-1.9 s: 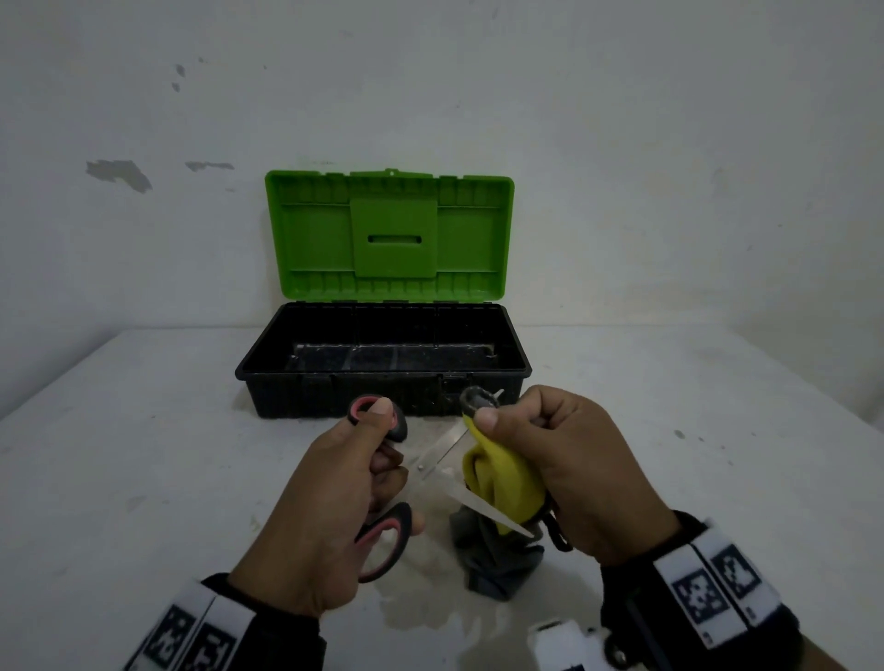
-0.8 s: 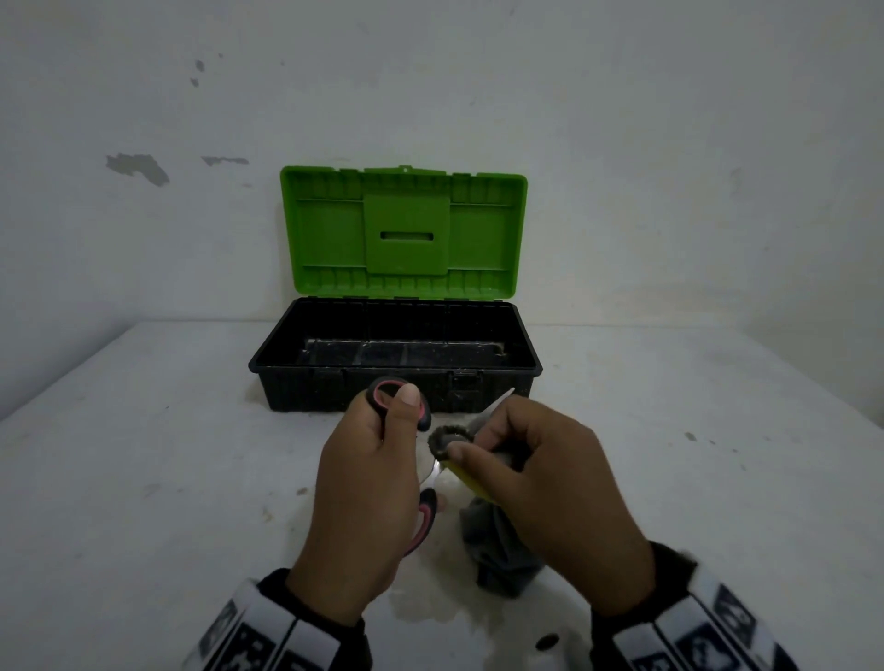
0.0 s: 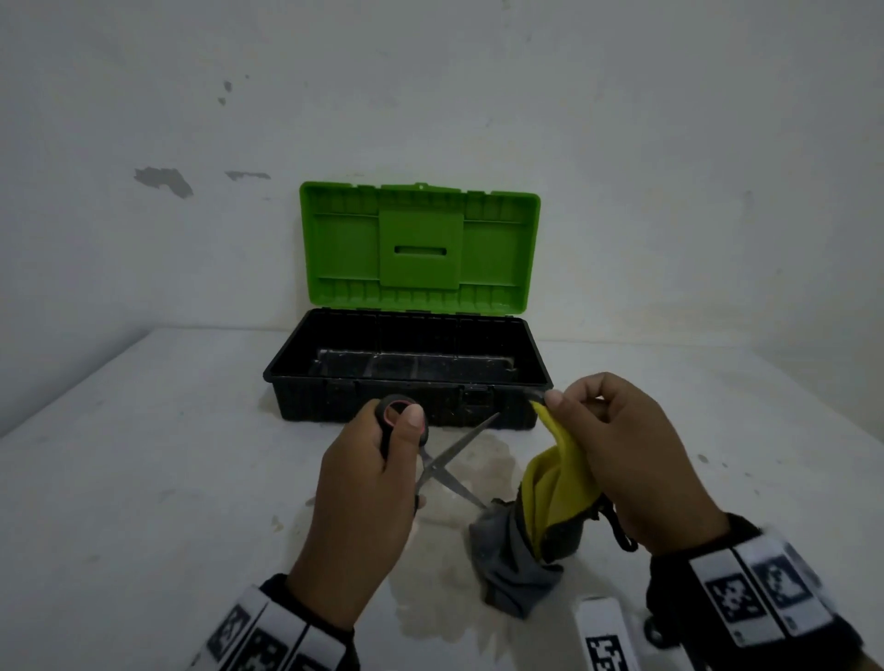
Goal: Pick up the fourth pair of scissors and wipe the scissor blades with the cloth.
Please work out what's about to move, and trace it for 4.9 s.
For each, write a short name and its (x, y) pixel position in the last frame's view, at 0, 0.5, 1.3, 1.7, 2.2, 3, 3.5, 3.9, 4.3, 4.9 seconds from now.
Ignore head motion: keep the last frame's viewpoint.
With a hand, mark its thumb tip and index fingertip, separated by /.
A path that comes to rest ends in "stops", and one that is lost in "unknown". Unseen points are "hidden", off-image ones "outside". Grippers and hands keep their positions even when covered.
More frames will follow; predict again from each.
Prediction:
scissors with black and pink handles: (432, 466) (453, 443) (449, 442) (449, 441) (424, 437) (438, 456) (443, 452) (440, 459) stops
yellow and grey cloth: (541, 512) (491, 531) (514, 553) (514, 553) (519, 521) (494, 511) (487, 507) (487, 510) (505, 501) (518, 493)
left hand: (416, 407)/(426, 436) (464, 433)/(453, 446) (460, 476)/(431, 435) (434, 464)/(445, 457) (457, 475)/(411, 465) (479, 497)/(421, 480) (474, 474)/(424, 483) (473, 478)/(417, 489) (479, 483)/(420, 491) (468, 487)/(409, 498)
right hand: (550, 388)/(561, 413) (460, 410)/(442, 458) (464, 470)/(452, 487) (461, 472)/(451, 488) (530, 480)/(499, 433) (476, 455)/(496, 422) (464, 443)/(485, 477) (459, 441)/(486, 474) (478, 421)/(505, 459) (495, 404)/(535, 452)

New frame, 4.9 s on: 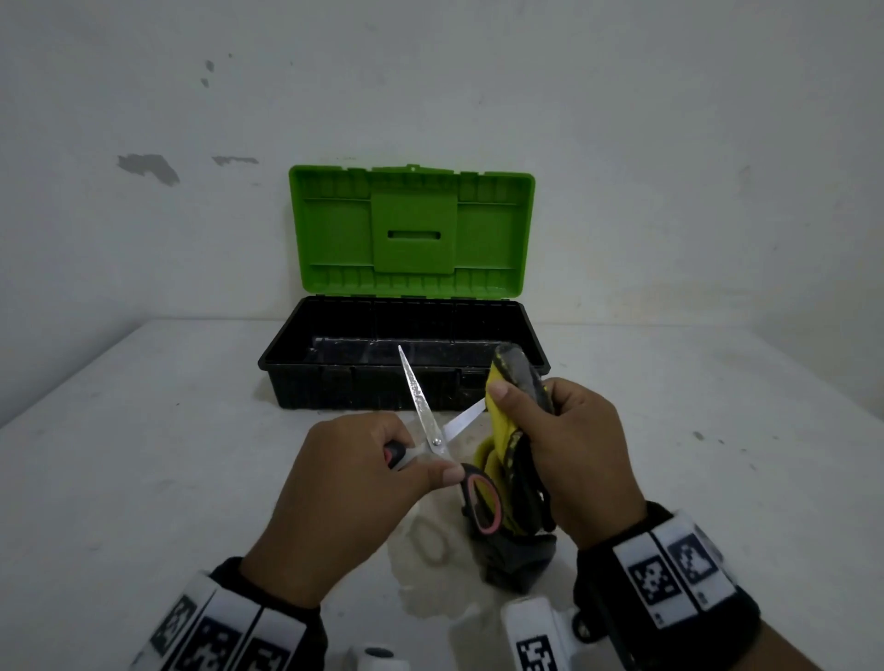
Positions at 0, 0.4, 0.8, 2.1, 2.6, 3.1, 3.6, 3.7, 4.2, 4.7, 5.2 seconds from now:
scissors with black and pink handles: (437, 443) (434, 444) (437, 442) (435, 445) (444, 437) (439, 433) (442, 431) (440, 428) (437, 435) (433, 441) (412, 438)
yellow and grey cloth: (517, 473) (520, 464) (502, 478) (531, 462) (495, 486) (505, 473) (519, 471) (525, 461) (488, 487) (482, 490) (512, 476)
left hand: (467, 467)/(407, 480) (463, 464)/(405, 481) (470, 465)/(413, 479) (466, 470)/(402, 483) (479, 459)/(419, 472) (469, 457)/(408, 470) (466, 460)/(410, 475) (468, 459)/(406, 471) (471, 459)/(401, 464) (469, 463)/(403, 471) (442, 457)/(387, 462)
right hand: (492, 384)/(533, 432) (507, 363)/(549, 415) (465, 424)/(501, 450) (532, 363)/(560, 403) (472, 400)/(523, 446) (483, 383)/(525, 430) (506, 354)/(550, 409) (533, 342)/(570, 401) (454, 426)/(490, 453) (445, 421)/(494, 464) (515, 386)/(538, 449)

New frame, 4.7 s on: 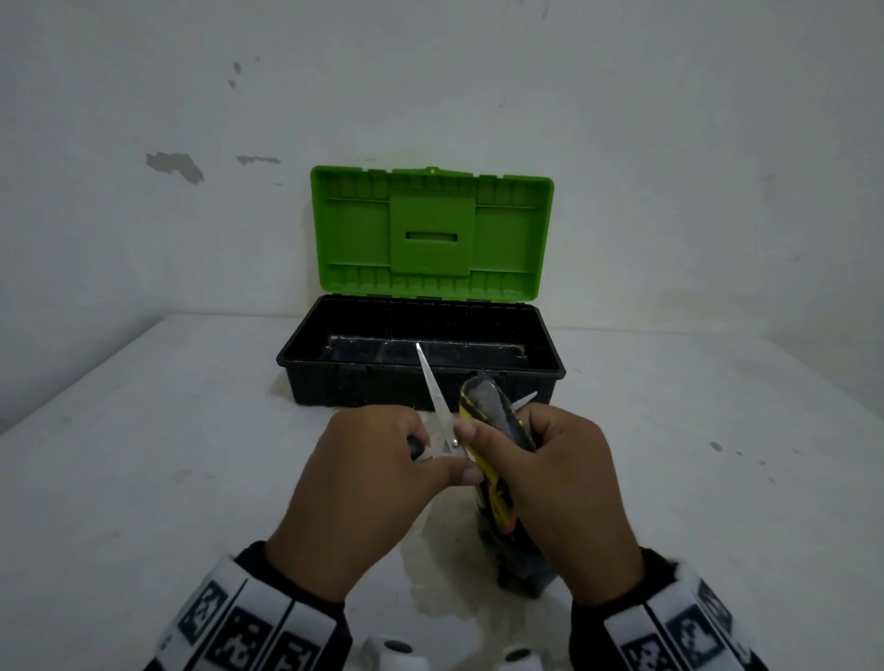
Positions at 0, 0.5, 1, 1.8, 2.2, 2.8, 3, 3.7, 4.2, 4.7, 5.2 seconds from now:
scissors with black and pink handles: (452, 441) (430, 438) (429, 458) (426, 474) (454, 460) (462, 474) (465, 472) (464, 457) (465, 453) (473, 437) (463, 439)
yellow and grey cloth: (499, 491) (529, 479) (544, 493) (521, 485) (506, 486) (506, 501) (499, 497) (498, 487) (495, 488) (504, 481) (520, 474)
left hand: (487, 464)/(422, 469) (460, 457)/(405, 460) (389, 454)/(398, 453) (412, 404)/(440, 438) (430, 406)/(464, 416) (433, 414)/(466, 439) (445, 414)/(472, 433) (443, 395)/(465, 423) (444, 387)/(472, 405) (439, 387)/(466, 413) (424, 386)/(446, 430)
right hand: (464, 421)/(511, 466) (534, 389)/(555, 453) (578, 429)/(562, 394) (530, 434)/(526, 410) (502, 445)/(498, 419) (470, 457)/(498, 461) (471, 449)/(507, 475) (478, 424)/(509, 458) (471, 431)/(495, 456) (488, 407)/(500, 443) (512, 388)/(528, 427)

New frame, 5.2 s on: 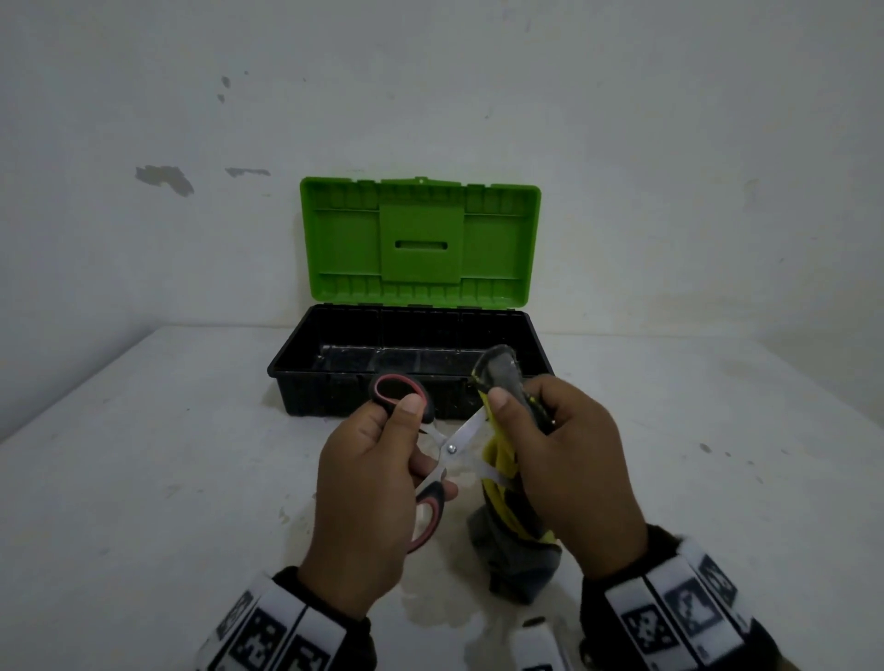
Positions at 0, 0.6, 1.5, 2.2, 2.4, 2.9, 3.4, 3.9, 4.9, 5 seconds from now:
scissors with black and pink handles: (450, 448) (442, 457) (442, 454) (444, 412) (449, 412) (438, 412) (444, 431) (437, 440) stops
yellow and grey cloth: (508, 481) (521, 473) (503, 483) (479, 496) (477, 496) (477, 482) (506, 467) (503, 495) (496, 499) (507, 483)
left hand: (411, 397)/(433, 440) (409, 404)/(426, 448) (422, 406)/(441, 431) (445, 404)/(450, 424) (451, 411)/(451, 429) (437, 414)/(436, 426) (436, 418)/(436, 434) (401, 391)/(424, 413) (412, 395)/(431, 421) (411, 395)/(430, 419)
right hand: (499, 396)/(515, 435) (519, 378)/(533, 419) (495, 390)/(512, 435) (463, 409)/(482, 458) (464, 399)/(489, 452) (471, 385)/(508, 438) (501, 354)/(530, 405) (485, 428)/(511, 452) (480, 416)/(498, 452) (497, 396)/(513, 437)

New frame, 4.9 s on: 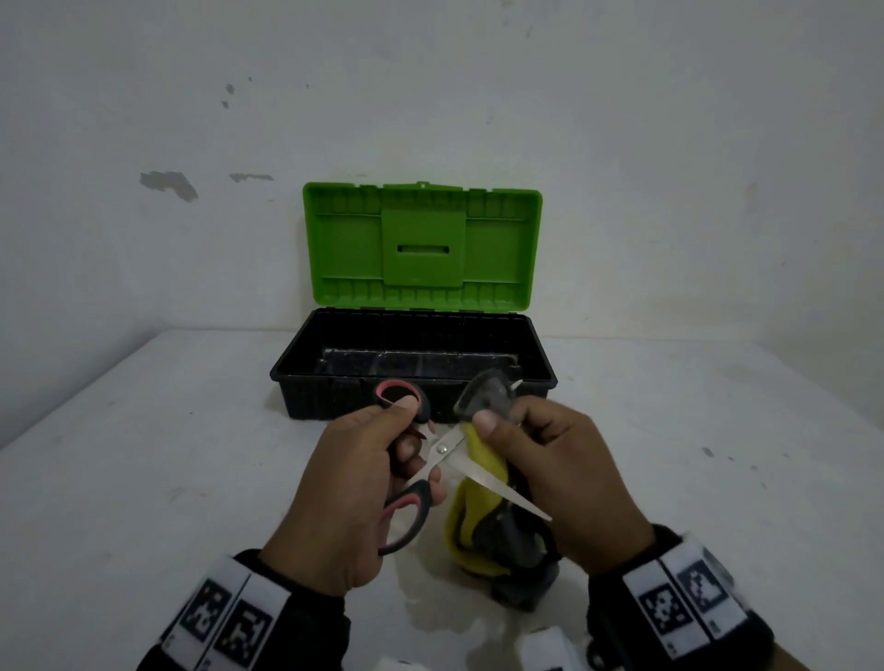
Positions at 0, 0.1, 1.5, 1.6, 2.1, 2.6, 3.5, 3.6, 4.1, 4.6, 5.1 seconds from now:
scissors with black and pink handles: (442, 448) (441, 446) (436, 487) (430, 485) (443, 452) (449, 473) (430, 458) (438, 453) (429, 440) (431, 449) (364, 394)
yellow and grey cloth: (497, 502) (509, 486) (488, 507) (484, 515) (479, 520) (492, 527) (504, 498) (494, 503) (464, 522) (496, 525) (574, 518)
left hand: (414, 399)/(432, 424) (413, 398)/(432, 422) (425, 415)/(420, 468) (420, 418)/(419, 465) (456, 433)/(457, 474) (452, 443)/(454, 480) (397, 407)/(421, 417) (404, 405)/(430, 419) (406, 401)/(433, 418) (384, 406)/(412, 429) (308, 377)/(332, 379)
right hand: (482, 420)/(499, 456) (499, 399)/(515, 440) (468, 431)/(471, 437) (473, 468)/(462, 457) (456, 512)/(457, 469) (463, 493)/(458, 487) (548, 419)/(521, 443) (518, 434)/(492, 450) (446, 468)/(465, 460) (493, 481)/(514, 478) (574, 442)/(593, 435)

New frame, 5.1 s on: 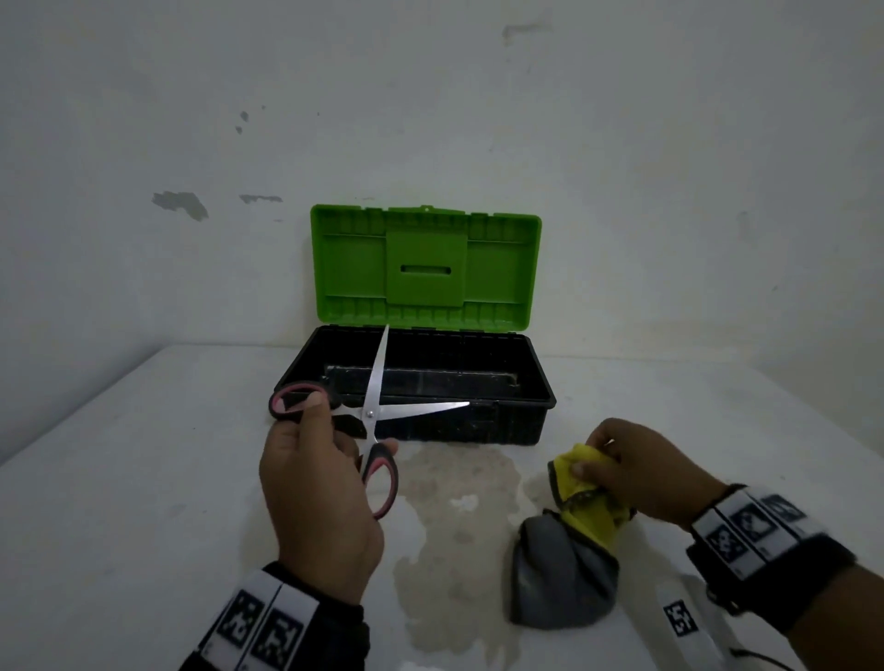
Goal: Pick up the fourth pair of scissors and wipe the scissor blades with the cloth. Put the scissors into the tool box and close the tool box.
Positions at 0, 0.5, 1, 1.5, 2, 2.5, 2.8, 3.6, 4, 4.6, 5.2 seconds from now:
scissors with black and pink handles: (370, 414) (391, 401) (432, 406) (460, 415) (451, 407) (484, 331) (473, 352) (453, 395) (455, 388) (455, 388) hidden
yellow and grey cloth: (573, 540) (597, 499) stops
green toolbox lid: (425, 268) (425, 268) (425, 268) (425, 268) (425, 268) (425, 268) (425, 268) (425, 268) (425, 268) (424, 268) (418, 325)
left hand: (316, 397)/(340, 399) (327, 396)/(346, 399) (363, 410)/(387, 412) (387, 435)/(399, 458) (421, 445)/(430, 458) (364, 379)/(321, 341) (365, 388)/(328, 360) (363, 394)/(311, 356) (367, 361)/(320, 351) (330, 198)/(333, 224) (304, 300)/(318, 307)
right hand: (573, 463)/(591, 457) (464, 451)/(462, 476) (447, 468)/(432, 487) (474, 463)/(464, 466) (459, 455)/(460, 453) (497, 356)/(498, 370) (485, 357)/(491, 370) (464, 406)/(489, 405) (500, 295)/(526, 317) (535, 194)/(523, 250) (524, 318)/(534, 345)

